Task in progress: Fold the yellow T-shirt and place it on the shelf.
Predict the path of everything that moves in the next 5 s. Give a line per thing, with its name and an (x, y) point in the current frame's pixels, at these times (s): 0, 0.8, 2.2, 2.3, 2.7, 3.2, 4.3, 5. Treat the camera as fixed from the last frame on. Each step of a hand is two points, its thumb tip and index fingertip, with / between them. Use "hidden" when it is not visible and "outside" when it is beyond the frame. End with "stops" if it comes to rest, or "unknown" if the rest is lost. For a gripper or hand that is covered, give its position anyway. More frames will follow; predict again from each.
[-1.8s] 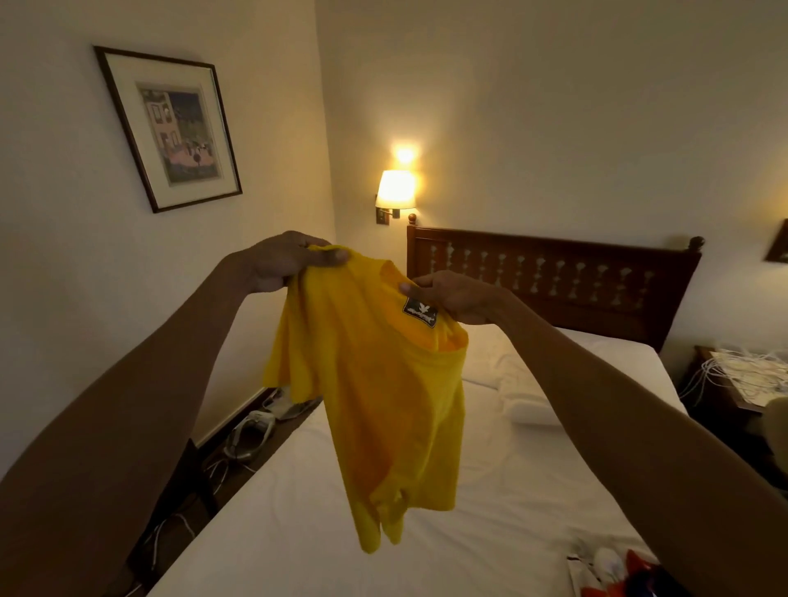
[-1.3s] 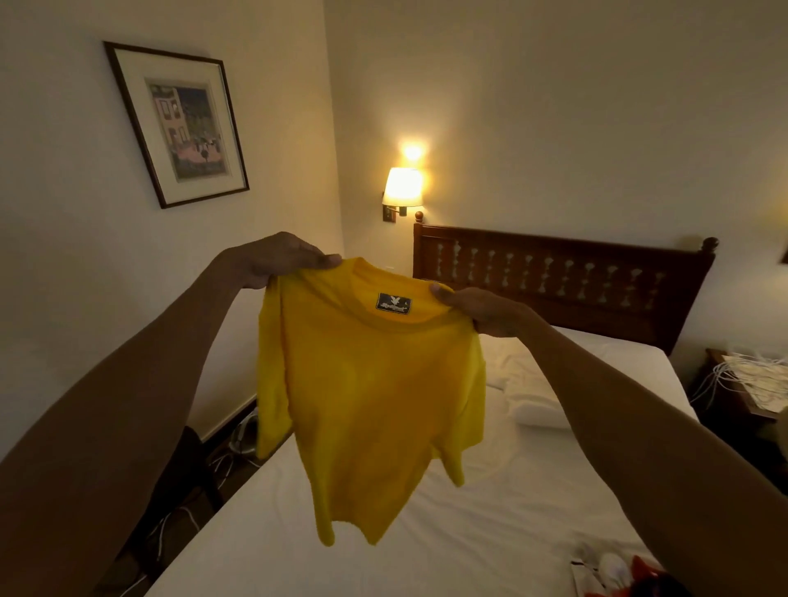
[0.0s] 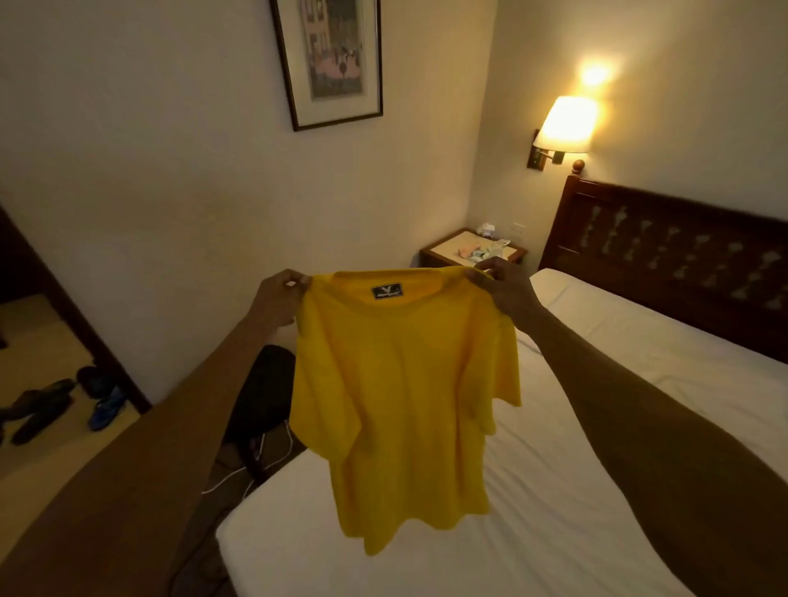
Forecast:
yellow T-shirt: (406, 400) (403, 413) outside outside outside outside outside (428, 592)
left hand: (308, 280)/(311, 287) (344, 432)/(343, 447) outside outside outside outside (315, 544)/(314, 544) (297, 542)/(279, 550)
right hand: (469, 267)/(473, 271) (472, 368)/(474, 376) outside outside outside outside outside outside

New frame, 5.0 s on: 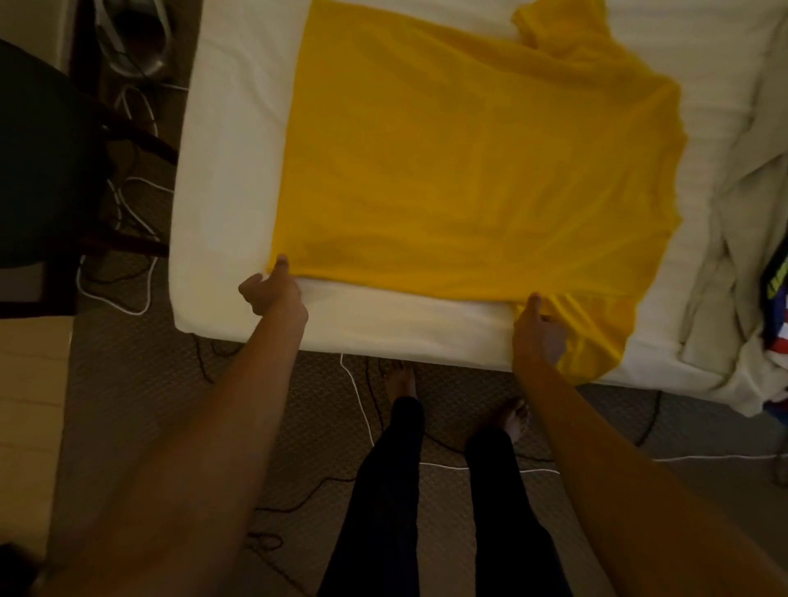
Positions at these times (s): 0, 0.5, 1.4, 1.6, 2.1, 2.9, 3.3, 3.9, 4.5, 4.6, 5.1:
yellow T-shirt: (483, 172) (486, 174) (502, 205) (495, 200) (495, 179) (496, 124) (496, 124) (505, 132) stops
left hand: (285, 256)/(272, 280) (523, 327)/(499, 338) (439, 316)/(444, 334) (357, 285)/(361, 301) (341, 264)/(350, 268) (324, 151)/(314, 156) (444, 172)/(439, 163) (536, 189)/(523, 179) (563, 192)/(536, 180) (572, 182)/(545, 183) (582, 162)/(568, 128)
right hand: (541, 300)/(522, 327) (605, 348)/(620, 364) (580, 378)/(581, 384) (582, 359)/(585, 368) (617, 371)/(602, 374) (709, 151)/(679, 156) (648, 254)/(666, 258) (668, 234)/(665, 255) (649, 205)/(654, 230) (644, 208)/(650, 217) (651, 188)/(662, 186)

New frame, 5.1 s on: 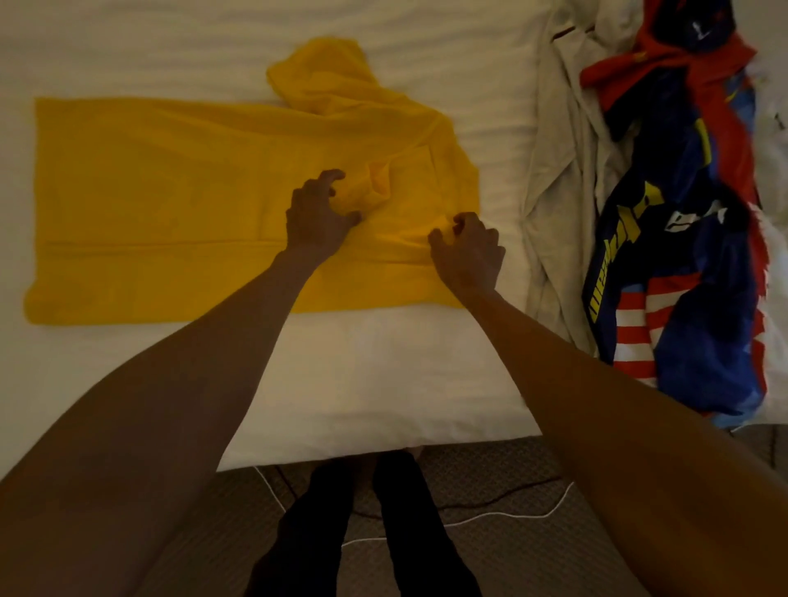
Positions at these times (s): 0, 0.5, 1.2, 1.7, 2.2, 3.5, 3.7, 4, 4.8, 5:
yellow T-shirt: (261, 207) (260, 203) (271, 158) (263, 179) (267, 208) (275, 204) (271, 210) stops
left hand: (363, 215)/(342, 182) (322, 174)/(319, 173) (419, 179)/(421, 168) (338, 223)/(335, 221) (321, 315)/(315, 300) (340, 286)/(337, 248) (280, 279)/(275, 252) (110, 269)/(112, 238) (108, 196)/(115, 179) (170, 123)/(179, 118)
right hand: (436, 230)/(455, 221) (420, 167)/(429, 161) (449, 255)/(453, 272) (478, 260)/(479, 279) (464, 293)/(464, 291) (382, 275)/(395, 267) (370, 264)/(381, 257) (237, 256)/(244, 241) (239, 196)/(243, 188) (300, 129)/(310, 125)

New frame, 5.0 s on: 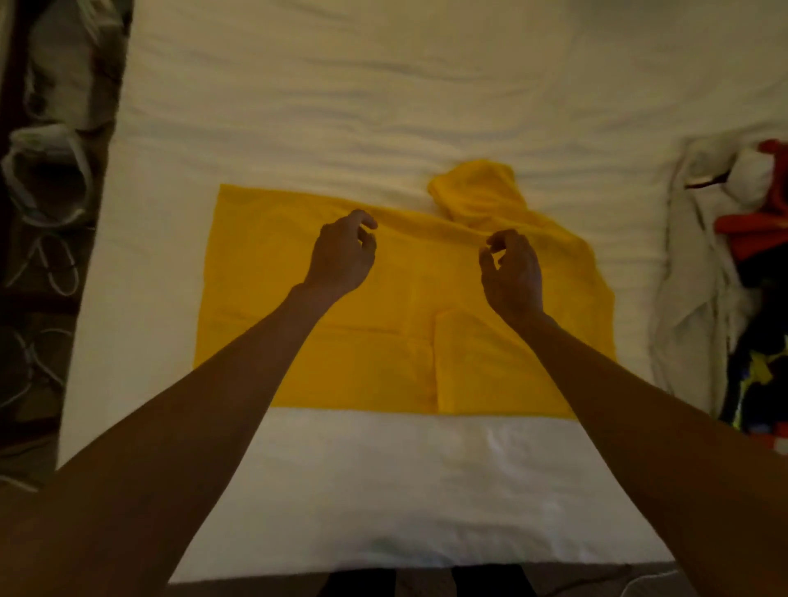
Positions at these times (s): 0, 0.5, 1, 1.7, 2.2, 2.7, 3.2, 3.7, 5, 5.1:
yellow T-shirt: (406, 308) (416, 311) (425, 304) (426, 302) (448, 284) (446, 299) (452, 328) (452, 328) (393, 345) (392, 346)
left hand: (370, 233)/(375, 228) (472, 191)/(442, 171) (458, 144)/(460, 115) (481, 143)/(469, 125) (501, 138)/(496, 132) (505, 350)/(489, 342) (471, 335)/(465, 342) (311, 249)/(314, 263) (203, 297)/(201, 301) (207, 289)/(190, 291)
right hand: (485, 252)/(491, 247) (508, 192)/(533, 209) (562, 121)/(555, 131) (531, 118)/(536, 127) (596, 121)/(588, 133) (567, 348)/(571, 345) (592, 358)/(587, 351) (420, 275)/(414, 287) (440, 322)/(443, 336) (450, 306)/(448, 338)

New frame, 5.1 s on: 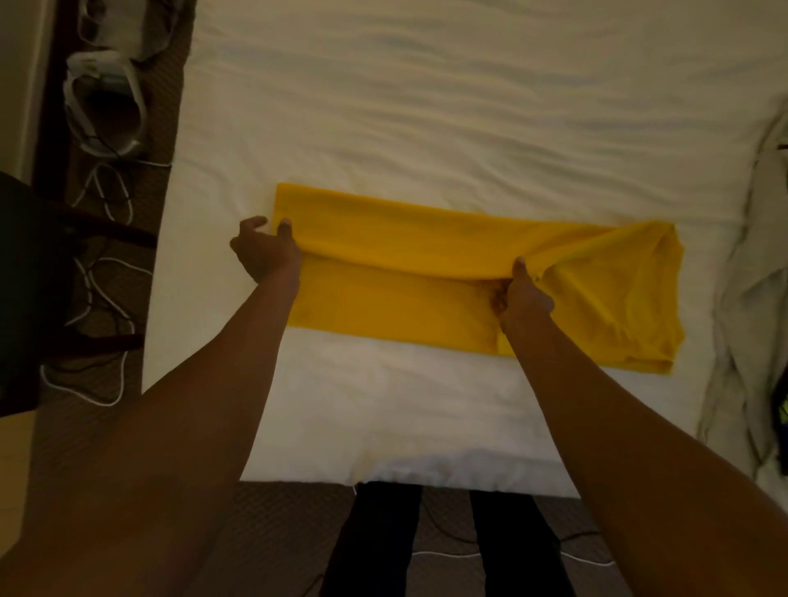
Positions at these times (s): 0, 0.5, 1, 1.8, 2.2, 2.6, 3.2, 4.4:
yellow T-shirt: (470, 283) (473, 276) (523, 290) (519, 283) (530, 275) (519, 289) (556, 302) (543, 292)
left hand: (283, 221)/(265, 222) (517, 301)/(491, 300) (538, 322)/(518, 332) (545, 226)/(535, 224) (593, 258)/(575, 256) (604, 373)/(594, 355) (629, 345)/(622, 343) (503, 214)/(486, 222)
right hand: (520, 254)/(514, 286) (608, 295)/(637, 310) (645, 319)/(642, 326) (670, 233)/(675, 240) (683, 240)/(679, 256) (671, 308)/(656, 332) (657, 304)/(639, 295) (632, 230)/(634, 233)

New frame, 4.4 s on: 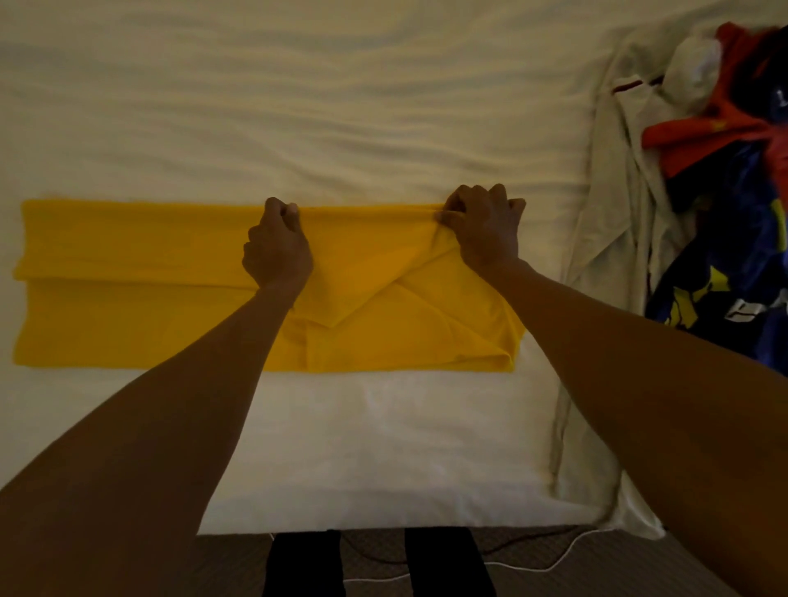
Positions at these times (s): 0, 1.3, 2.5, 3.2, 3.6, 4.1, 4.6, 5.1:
yellow T-shirt: (302, 295) (297, 288) (197, 328) (259, 311) (357, 292) (392, 293) (399, 288) (402, 285)
left hand: (286, 205)/(281, 217) (289, 306)/(283, 268) (39, 321)/(45, 314) (78, 308)/(109, 309) (380, 312)/(375, 334) (523, 337)/(503, 337) (520, 383)/(520, 341) (507, 362)/(507, 330)
right hand: (441, 207)/(452, 210) (390, 261)/(407, 255) (42, 278)/(27, 243) (110, 242)/(151, 216) (386, 265)/(402, 244) (519, 283)/(507, 252) (499, 236)/(488, 220) (487, 218)/(483, 222)

